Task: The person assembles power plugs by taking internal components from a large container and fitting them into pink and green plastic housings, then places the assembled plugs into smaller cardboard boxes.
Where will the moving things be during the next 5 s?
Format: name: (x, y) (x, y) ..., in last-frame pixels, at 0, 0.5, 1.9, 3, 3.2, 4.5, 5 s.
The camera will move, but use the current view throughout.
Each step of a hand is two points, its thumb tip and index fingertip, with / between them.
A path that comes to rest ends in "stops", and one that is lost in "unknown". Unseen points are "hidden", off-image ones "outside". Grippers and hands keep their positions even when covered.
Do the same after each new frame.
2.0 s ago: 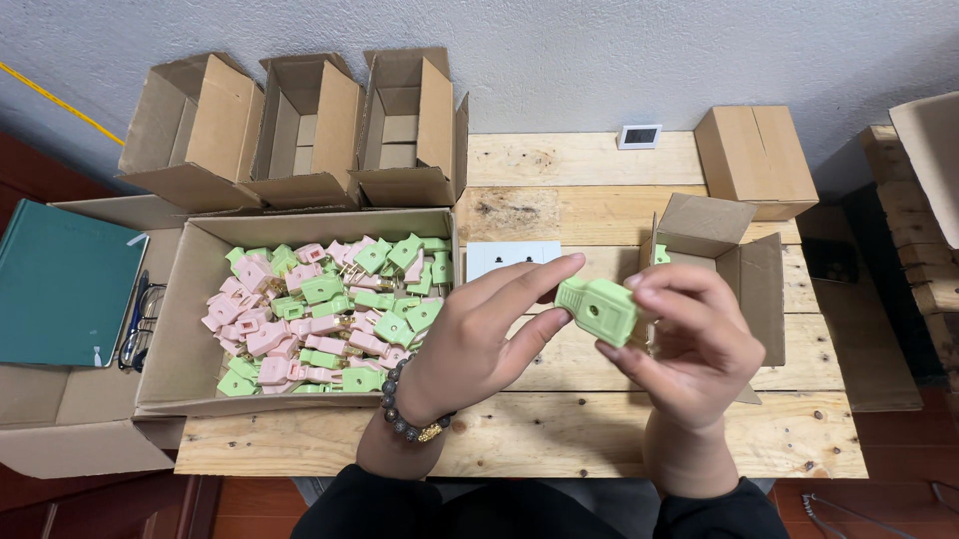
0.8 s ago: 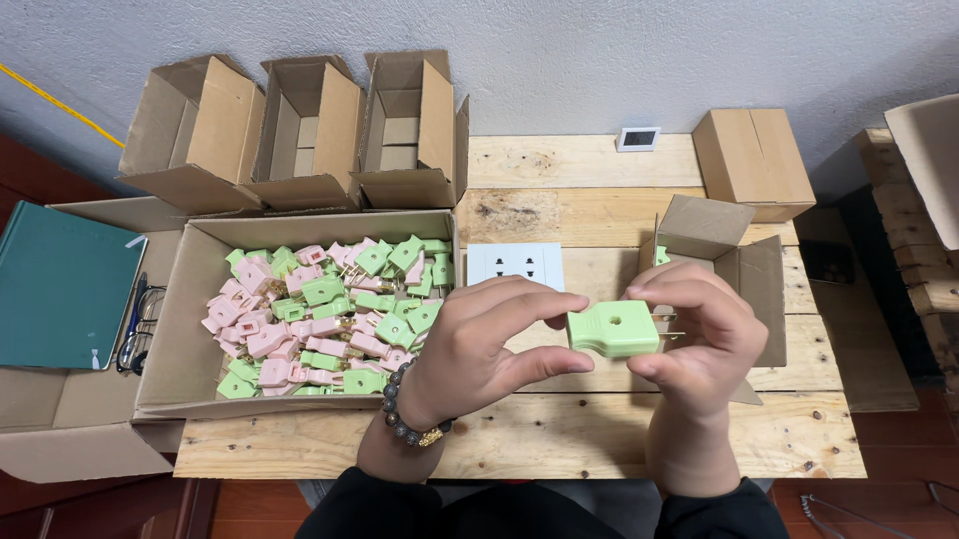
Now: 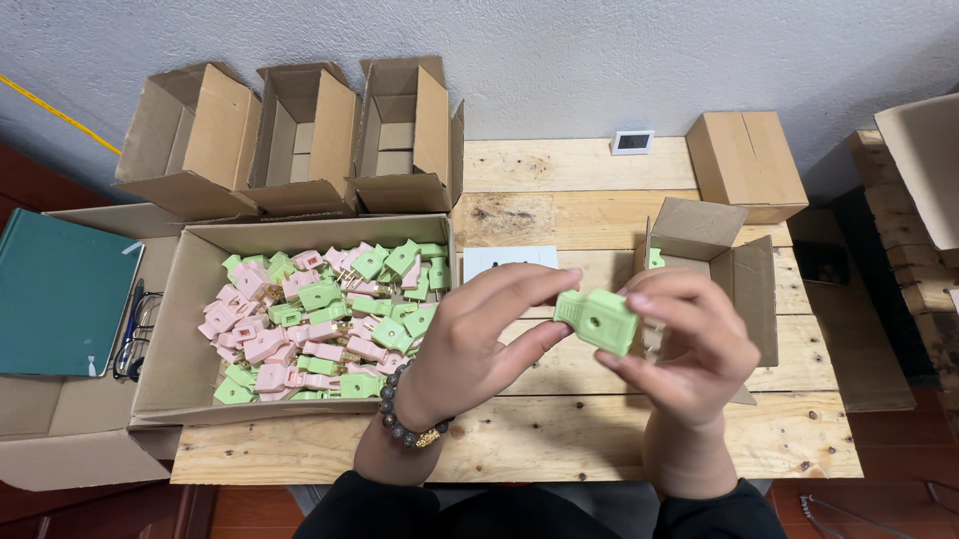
green plastic power plug: (598, 319) (593, 320) (572, 319) (602, 321) (600, 317) (598, 331) (595, 327)
left hand: (565, 323)/(580, 277) (587, 351)/(585, 275) (587, 355)/(564, 284) (579, 349)/(584, 293) (575, 336)/(586, 289) (573, 327)/(576, 305) (587, 352)/(594, 293)
right hand: (599, 355)/(631, 306) (598, 347)/(633, 295) (601, 339)/(613, 293) (639, 312)/(616, 351) (661, 323)/(615, 349) (641, 337)/(624, 376) (636, 325)/(622, 375)

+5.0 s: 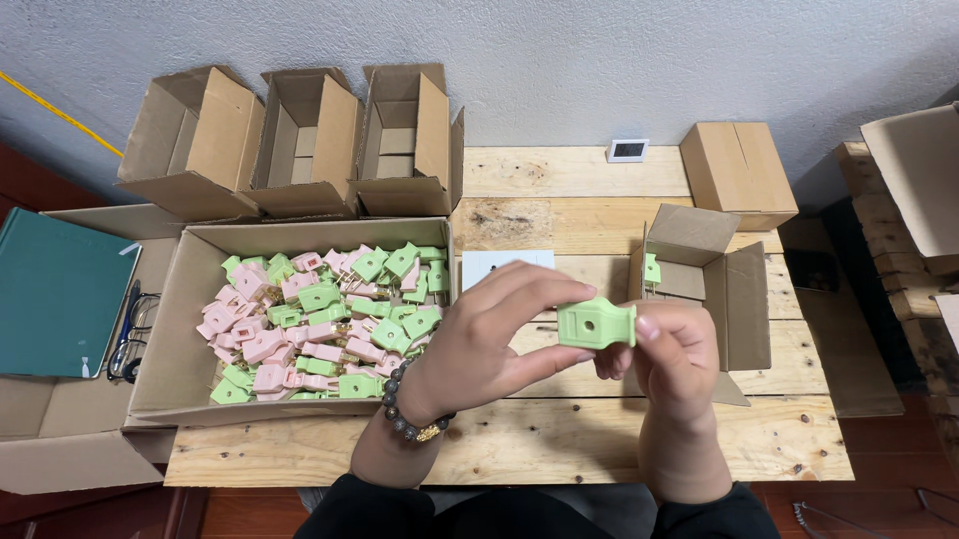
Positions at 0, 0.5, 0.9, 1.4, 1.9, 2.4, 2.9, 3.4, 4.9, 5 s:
green plastic power plug: (595, 325) (562, 282) (527, 266) (531, 269) (535, 273) (539, 277) (506, 282) (504, 275) (544, 352) (546, 390)
white socket box: (506, 266) (506, 266) (515, 279) (504, 275) (514, 295) (519, 304) (521, 294) stops
left hand: (587, 349)/(594, 291) (568, 311)/(569, 255) (515, 278)/(514, 252) (532, 244)/(534, 249) (529, 293)/(531, 260) (543, 294)/(540, 262) (508, 271)/(509, 270) (501, 285)/(505, 266) (542, 379)/(561, 336) (544, 419)/(549, 347)
right hand: (634, 323)/(620, 373) (579, 292)/(572, 276) (510, 294)/(538, 249) (510, 295)/(536, 245) (512, 315)/(540, 257) (518, 323)/(545, 264) (522, 321)/(545, 262) (522, 317)/(544, 259) (567, 346)/(566, 312) (566, 406)/(565, 375)

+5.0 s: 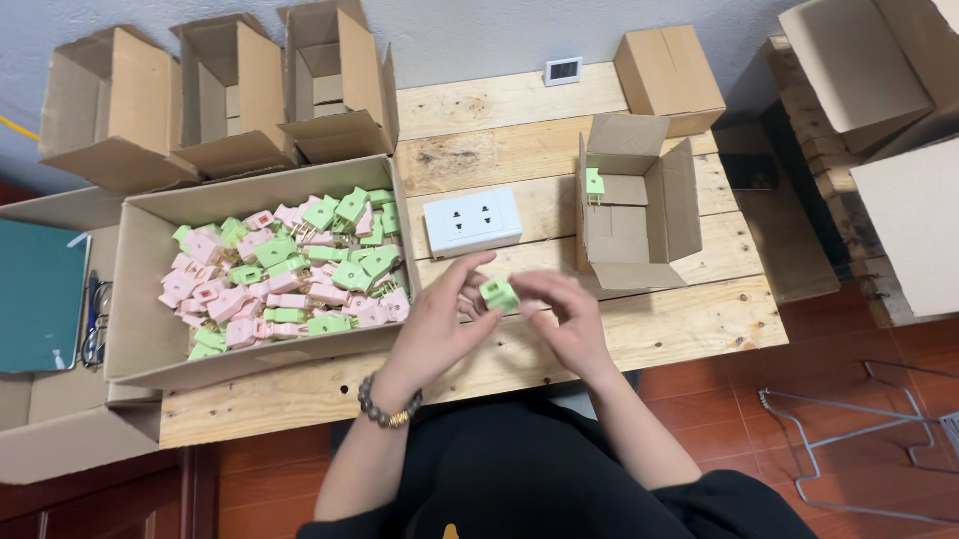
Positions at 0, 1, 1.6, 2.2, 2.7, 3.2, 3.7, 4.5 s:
green plastic power plug: (498, 295) (602, 176) (599, 177) (591, 177) stops
green plastic power plug: hidden hidden hidden hidden (366, 252) (506, 235) (500, 208) (496, 204)
left hand: (496, 317)/(492, 253) (527, 353)/(535, 345) (523, 358)/(531, 352) (329, 278)/(349, 256) (360, 275)/(359, 234) (483, 259)/(478, 212) (485, 236)/(468, 182) (479, 217)/(465, 173)
right hand: (518, 307)/(514, 280) (611, 177)/(608, 174) (604, 178)/(630, 160) (626, 245)/(631, 210) (577, 278)/(572, 253) (522, 256)/(525, 219) (517, 235)/(521, 190) (521, 223)/(525, 188)

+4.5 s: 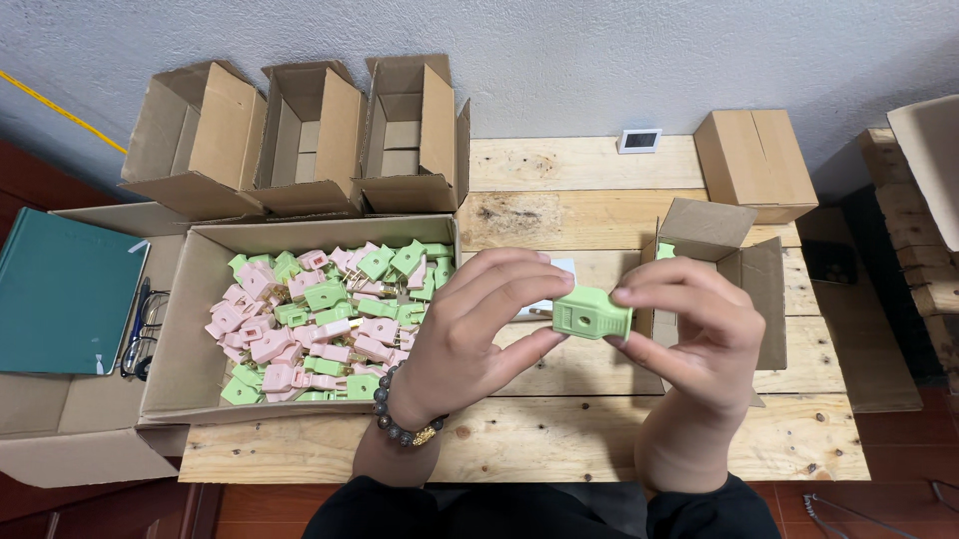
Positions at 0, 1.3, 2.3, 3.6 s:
left hand: (572, 329)/(567, 286) (592, 349)/(593, 298) (562, 314)/(575, 289) (563, 340)/(564, 296)
right hand: (611, 333)/(622, 298) (576, 334)/(575, 279) (587, 362)/(600, 315) (596, 347)/(611, 290)

